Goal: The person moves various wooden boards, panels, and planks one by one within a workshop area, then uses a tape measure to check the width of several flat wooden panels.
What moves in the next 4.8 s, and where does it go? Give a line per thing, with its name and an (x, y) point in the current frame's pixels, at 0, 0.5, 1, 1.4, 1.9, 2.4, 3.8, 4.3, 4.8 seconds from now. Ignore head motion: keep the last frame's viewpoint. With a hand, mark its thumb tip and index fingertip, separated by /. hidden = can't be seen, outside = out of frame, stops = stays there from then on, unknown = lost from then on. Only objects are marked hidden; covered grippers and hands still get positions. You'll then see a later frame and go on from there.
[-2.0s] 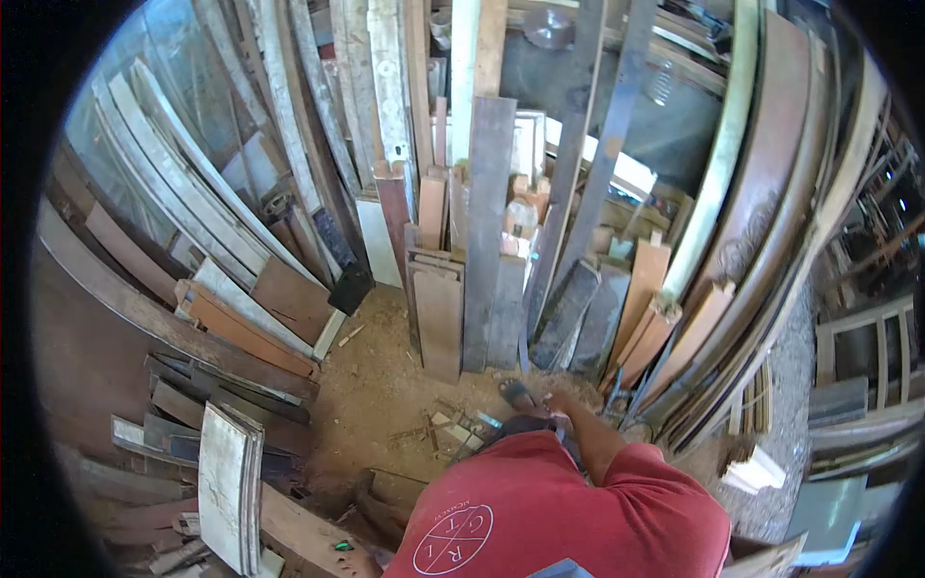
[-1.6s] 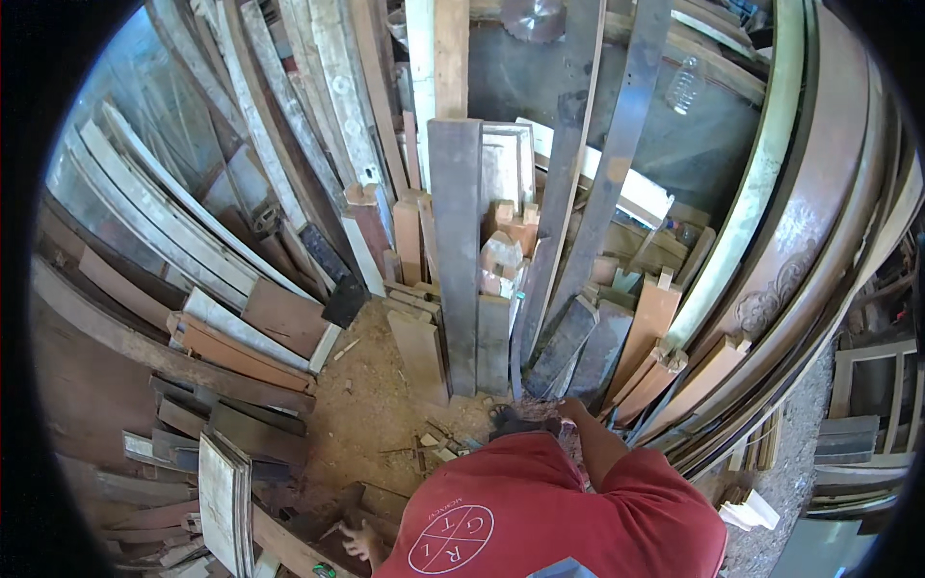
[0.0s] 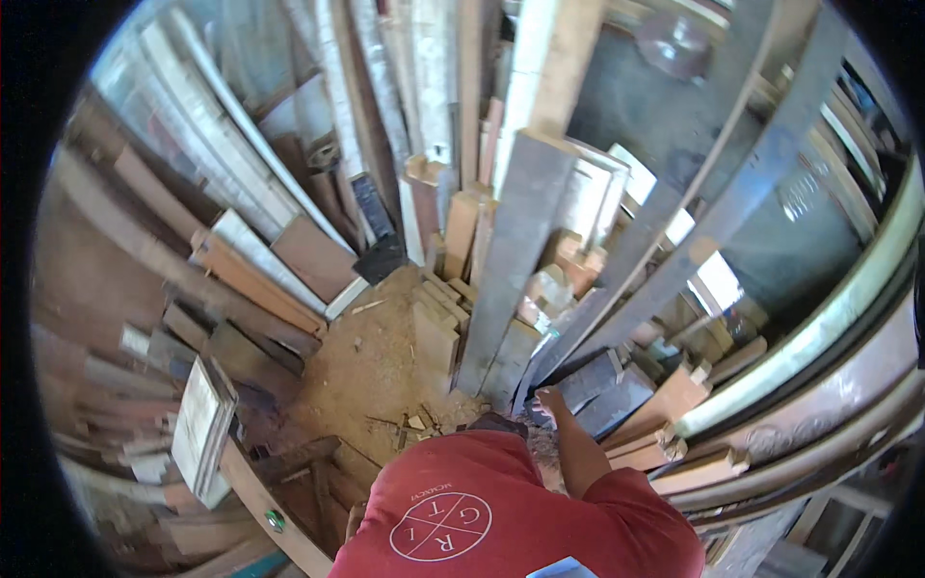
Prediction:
light brown short board: (435, 347) (435, 347) (435, 347) (435, 347) (435, 347) (435, 347) (349, 231) (341, 172) (342, 135)
left hand: (369, 494)/(366, 492) (359, 445)/(352, 440) (351, 480)/(347, 480) (343, 427)/(343, 427) (310, 336)/(309, 333) (304, 330)/(305, 326) (305, 279)/(306, 280) (286, 294)/(286, 296) (294, 298)/(295, 301)
right hand: (533, 390)/(532, 391) (540, 423)/(533, 423) (517, 375)/(517, 375) (451, 333)/(458, 316) (440, 344)/(463, 314) (431, 343)/(457, 315) (382, 275)/(392, 268) (398, 208)/(402, 205) (399, 240)/(409, 232)

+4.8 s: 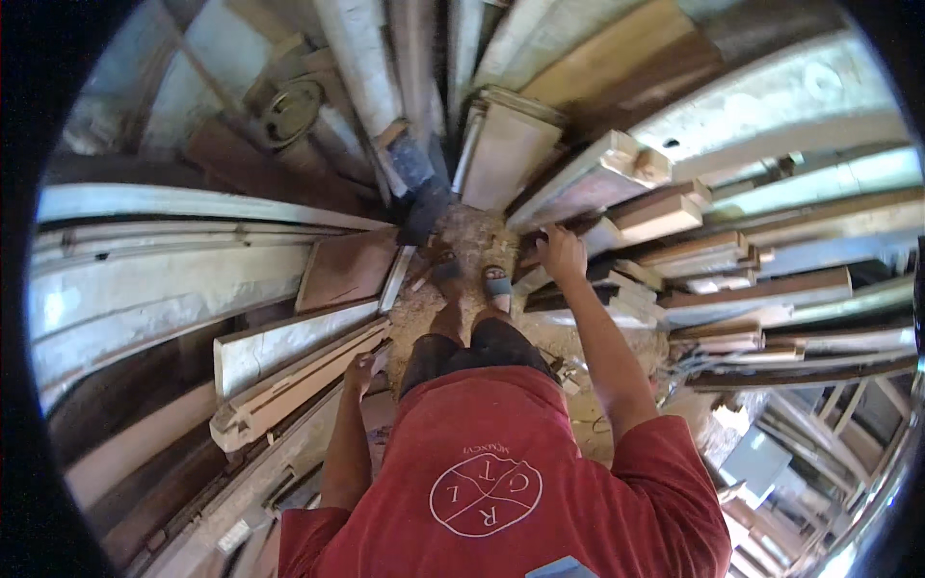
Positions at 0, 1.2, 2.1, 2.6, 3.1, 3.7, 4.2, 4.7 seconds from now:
reddish worn short board: (567, 315) (565, 334) (485, 212) (492, 162) stops
gray-brown short board: (592, 296) (592, 296) (592, 296) (592, 296) (592, 296) (596, 328) (541, 299) (472, 215)
left hand: (371, 357)/(368, 354) (369, 329)/(364, 324) (369, 360)/(365, 356) (374, 378)/(372, 373) (355, 314)/(355, 309) (364, 312)/(364, 307) (372, 346)/(369, 342) (358, 360)/(355, 356)
right hand: (543, 243)/(549, 225) (598, 349)/(596, 334) (520, 200)/(521, 194) (552, 234)/(551, 223) (606, 310)/(638, 288) (606, 329)/(611, 315) (583, 306)/(587, 292) (503, 202)/(503, 194)

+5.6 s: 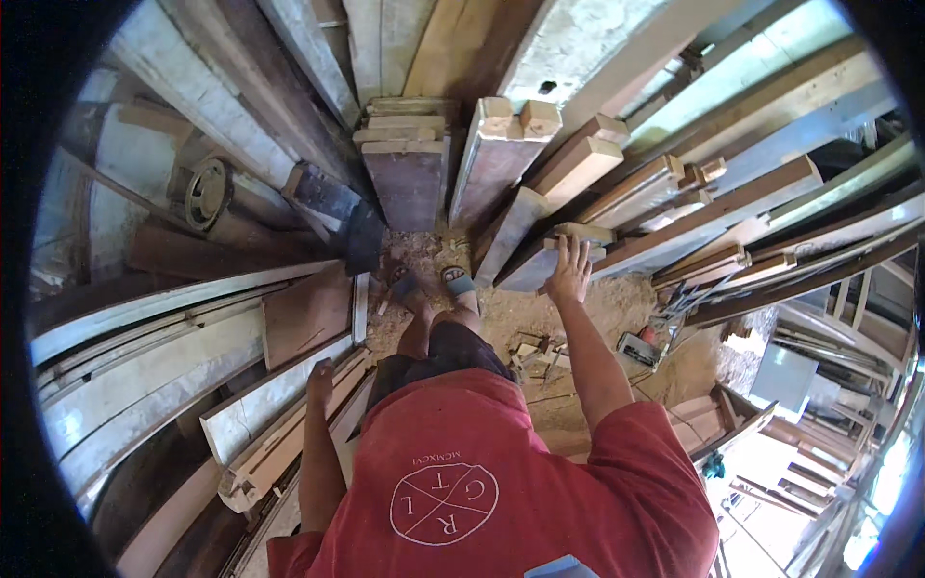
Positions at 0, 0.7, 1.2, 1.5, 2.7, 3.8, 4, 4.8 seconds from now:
dark purplish short board: (532, 266) (478, 270) (413, 223) (428, 198) stops
narrow gray-brown plank: (509, 236) (509, 236) (509, 236) (509, 236) (419, 233) (407, 204) stops
left hand: (331, 364)/(328, 359) (341, 378)/(338, 373) (335, 395)/(332, 392) (329, 391)/(326, 388) (342, 386)/(340, 384) (330, 336)/(328, 331) (344, 322)/(341, 314) (401, 296)/(390, 287)
right hand: (557, 267)/(563, 242) (505, 267)/(501, 250) (422, 209)/(413, 195) (469, 203)/(470, 189) (440, 224)/(439, 200) (545, 287)/(556, 276) (540, 309)/(549, 299) (614, 292)/(611, 293)

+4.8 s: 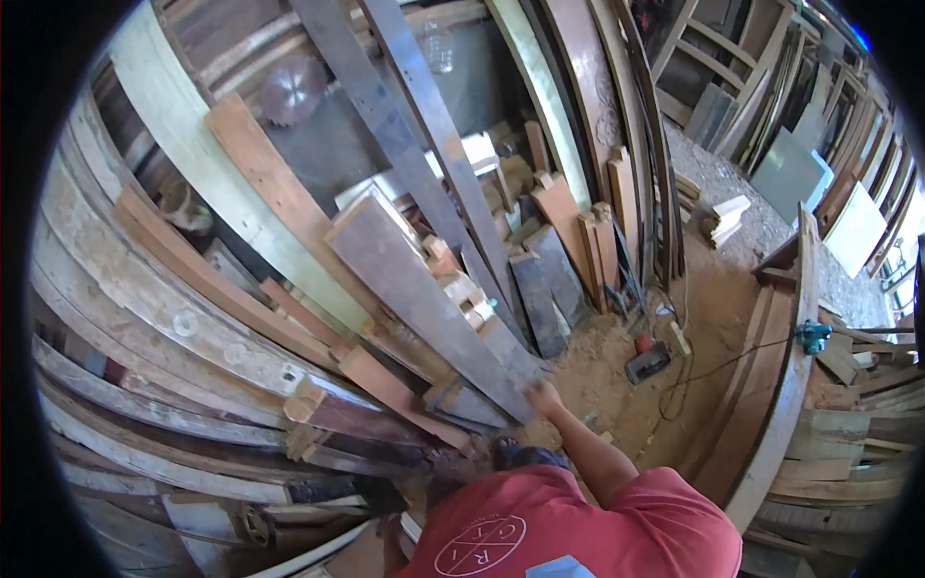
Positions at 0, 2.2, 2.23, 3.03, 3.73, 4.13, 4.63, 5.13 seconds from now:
long thick gray-faced plank: (429, 306) (640, 373) (651, 378) (620, 356) (657, 420) (593, 385) (509, 354) (285, 466)
left hand: (400, 508)/(393, 506) (471, 450)/(456, 437) (468, 457)/(454, 444) (409, 479)/(409, 477) (403, 473)/(403, 470) (423, 473)/(420, 471) (451, 515)/(449, 517) (458, 541)/(459, 544)
right hand: (532, 386)/(536, 386) (672, 357)/(648, 351) (670, 359)/(646, 353) (662, 369)/(643, 377) (660, 410)/(639, 397) (611, 366)/(603, 355) (533, 326)/(516, 319) (224, 421)/(242, 441)

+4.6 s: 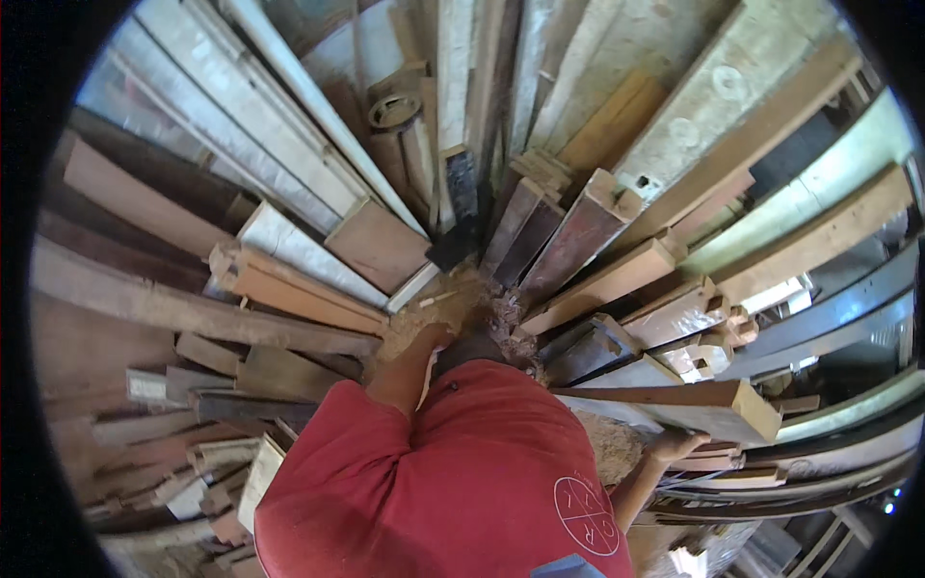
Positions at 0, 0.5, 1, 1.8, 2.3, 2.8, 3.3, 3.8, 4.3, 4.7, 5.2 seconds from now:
long thick gray-faced plank: (672, 407) (733, 320) (597, 98) (500, 132) stops
wide gray board: (636, 376) (636, 376) (636, 376) (636, 376) (636, 376) (612, 387) (586, 378) (538, 272) (537, 230) stops
short gray board: (585, 341) (585, 341) (585, 341) (585, 341) (585, 341) (585, 341) (585, 341) (585, 341) (585, 341) (585, 341) (560, 356)
small pale gray board: (590, 355) (590, 355) (590, 355) (590, 355) (590, 355) (590, 355) (590, 355) (590, 355) (590, 355) (590, 355) (559, 371)
left hand: (458, 339)/(449, 333) (422, 346)/(414, 343) (398, 301)/(395, 296) (368, 335)/(366, 335) (382, 282)/(380, 279) (426, 329)/(424, 318) (413, 349)/(409, 343) (383, 340)/(381, 336) (366, 318)/(365, 314) (374, 312)/(372, 306) (408, 326)/(404, 320)
right hand: (702, 433)/(701, 410) (764, 231)/(714, 226) unknown

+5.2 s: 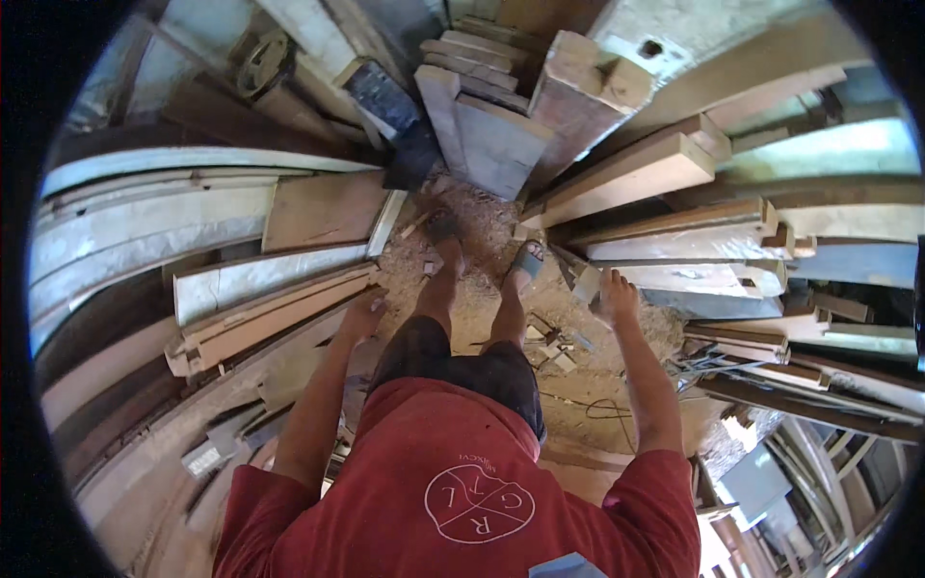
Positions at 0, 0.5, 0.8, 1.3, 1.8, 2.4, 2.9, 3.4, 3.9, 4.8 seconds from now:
short gray board: (575, 270) (515, 239) (455, 192) (456, 148) stops
small pale gray board: (578, 286) (512, 256) (463, 212) (472, 213) (479, 213) (505, 195) (506, 178) stops
notched plank with peeling paint: (682, 236) (682, 236) (682, 236) (682, 236) (682, 236) (682, 236) (682, 236) (680, 209) (668, 288) (765, 378)
left hand: (386, 304)/(382, 294) (369, 325)/(366, 317) (350, 316)/(349, 308) (326, 322)/(325, 314) (321, 295)/(322, 289) (337, 302)/(340, 295) (386, 289)/(385, 276) (402, 288)/(400, 275) (420, 288)/(416, 274) (418, 293)/(413, 278)
right hand: (597, 301)/(607, 275) (535, 274)/(550, 252) (475, 215)/(486, 195) (462, 194)/(463, 170) (488, 222)/(492, 214) (528, 211)/(538, 188) (669, 239)/(691, 246) (750, 217)/(763, 236) (726, 326)/(734, 332) (825, 415)/(823, 416)

